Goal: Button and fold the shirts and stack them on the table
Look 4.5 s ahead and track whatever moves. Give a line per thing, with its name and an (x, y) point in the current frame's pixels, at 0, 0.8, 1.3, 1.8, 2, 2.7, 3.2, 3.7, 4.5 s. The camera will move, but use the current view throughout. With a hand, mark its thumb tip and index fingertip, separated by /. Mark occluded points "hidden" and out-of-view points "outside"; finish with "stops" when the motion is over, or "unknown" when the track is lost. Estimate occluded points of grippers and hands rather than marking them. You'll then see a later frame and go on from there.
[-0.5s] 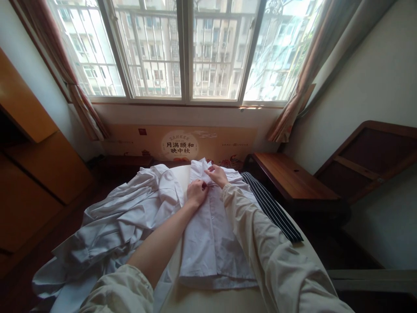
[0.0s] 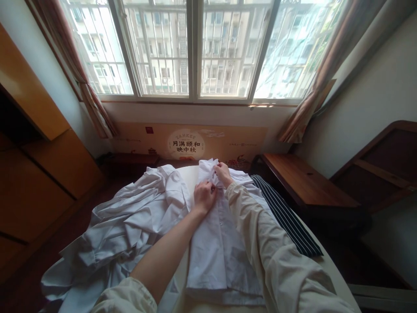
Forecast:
left hand: (216, 188)/(215, 190) (209, 168)/(209, 164) (220, 169)/(217, 166) (216, 161)/(213, 162) (217, 165)/(214, 164) (215, 171)/(216, 169) (213, 173)/(208, 171) (210, 173)/(208, 173) (217, 178)/(217, 172)
right hand: (214, 168)/(215, 168) (216, 182)/(218, 183) (217, 182)/(216, 180) (221, 183)/(217, 182) (224, 183)/(224, 177) (217, 190)/(217, 184) (216, 180)/(214, 174) (219, 176)/(221, 178) unknown

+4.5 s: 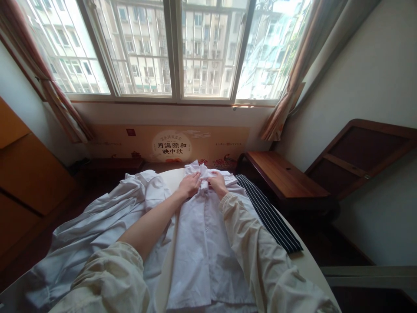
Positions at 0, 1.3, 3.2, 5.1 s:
white button-up shirt: (204, 228) (215, 233) (207, 234) (204, 238)
left hand: (202, 180)/(202, 174) (208, 209)/(207, 190) (205, 177)/(199, 178) (205, 170)/(201, 171)

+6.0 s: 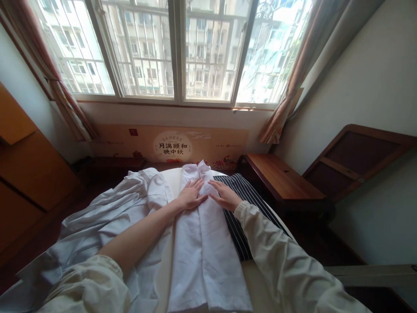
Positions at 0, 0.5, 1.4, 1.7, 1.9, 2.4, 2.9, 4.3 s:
left hand: (207, 196)/(207, 184) (201, 197)/(200, 185) (194, 202)/(196, 189) (194, 206)/(198, 191) stops
right hand: (210, 194)/(207, 183) (199, 182)/(196, 175) (213, 181)/(212, 177) (211, 177)/(213, 172) (210, 175)/(210, 173) (209, 174)/(209, 173) (212, 166)/(209, 166) (206, 171)/(206, 167)

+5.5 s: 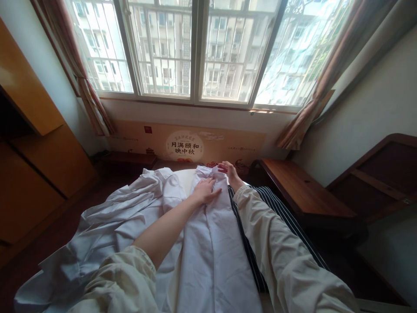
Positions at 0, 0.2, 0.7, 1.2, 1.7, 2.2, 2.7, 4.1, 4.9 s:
white button-up shirt: (210, 233) (210, 234) (210, 234) (209, 234) (211, 238) (210, 243) (209, 236) (212, 244) (208, 203)
left hand: (222, 189)/(217, 181) (220, 187)/(216, 179) (210, 183)/(208, 179) (208, 182)/(204, 174) (210, 203)/(211, 190) (207, 224)/(211, 205) (196, 279)/(205, 239) (181, 301)/(178, 302) (193, 177)/(191, 179)
right hand: (222, 163)/(221, 166) (220, 173)/(218, 175) (218, 179)/(216, 174) (217, 181)/(215, 174) (216, 208)/(212, 192) (211, 222)/(208, 203) (209, 236)/(206, 212) (256, 306)/(253, 307) (218, 179)/(220, 178)

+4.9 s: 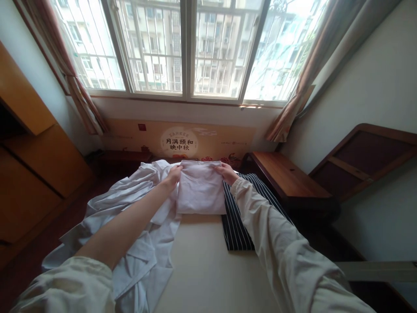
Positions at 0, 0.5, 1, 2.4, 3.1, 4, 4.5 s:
right hand: (210, 167)/(211, 166) (216, 178)/(216, 175) (210, 170)/(211, 167) (210, 175)/(215, 177) (218, 194)/(221, 190) (206, 189)/(208, 178) (217, 204)/(210, 196)

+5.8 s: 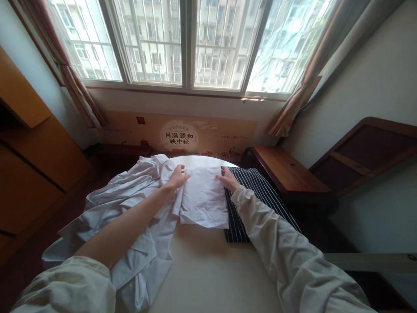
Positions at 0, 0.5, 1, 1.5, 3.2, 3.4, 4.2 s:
left hand: (191, 175)/(187, 170) (191, 197)/(184, 198) (191, 189)/(190, 192) (193, 189)/(187, 190) (195, 174)/(190, 176) (194, 175)/(189, 178) (201, 191)/(197, 178)

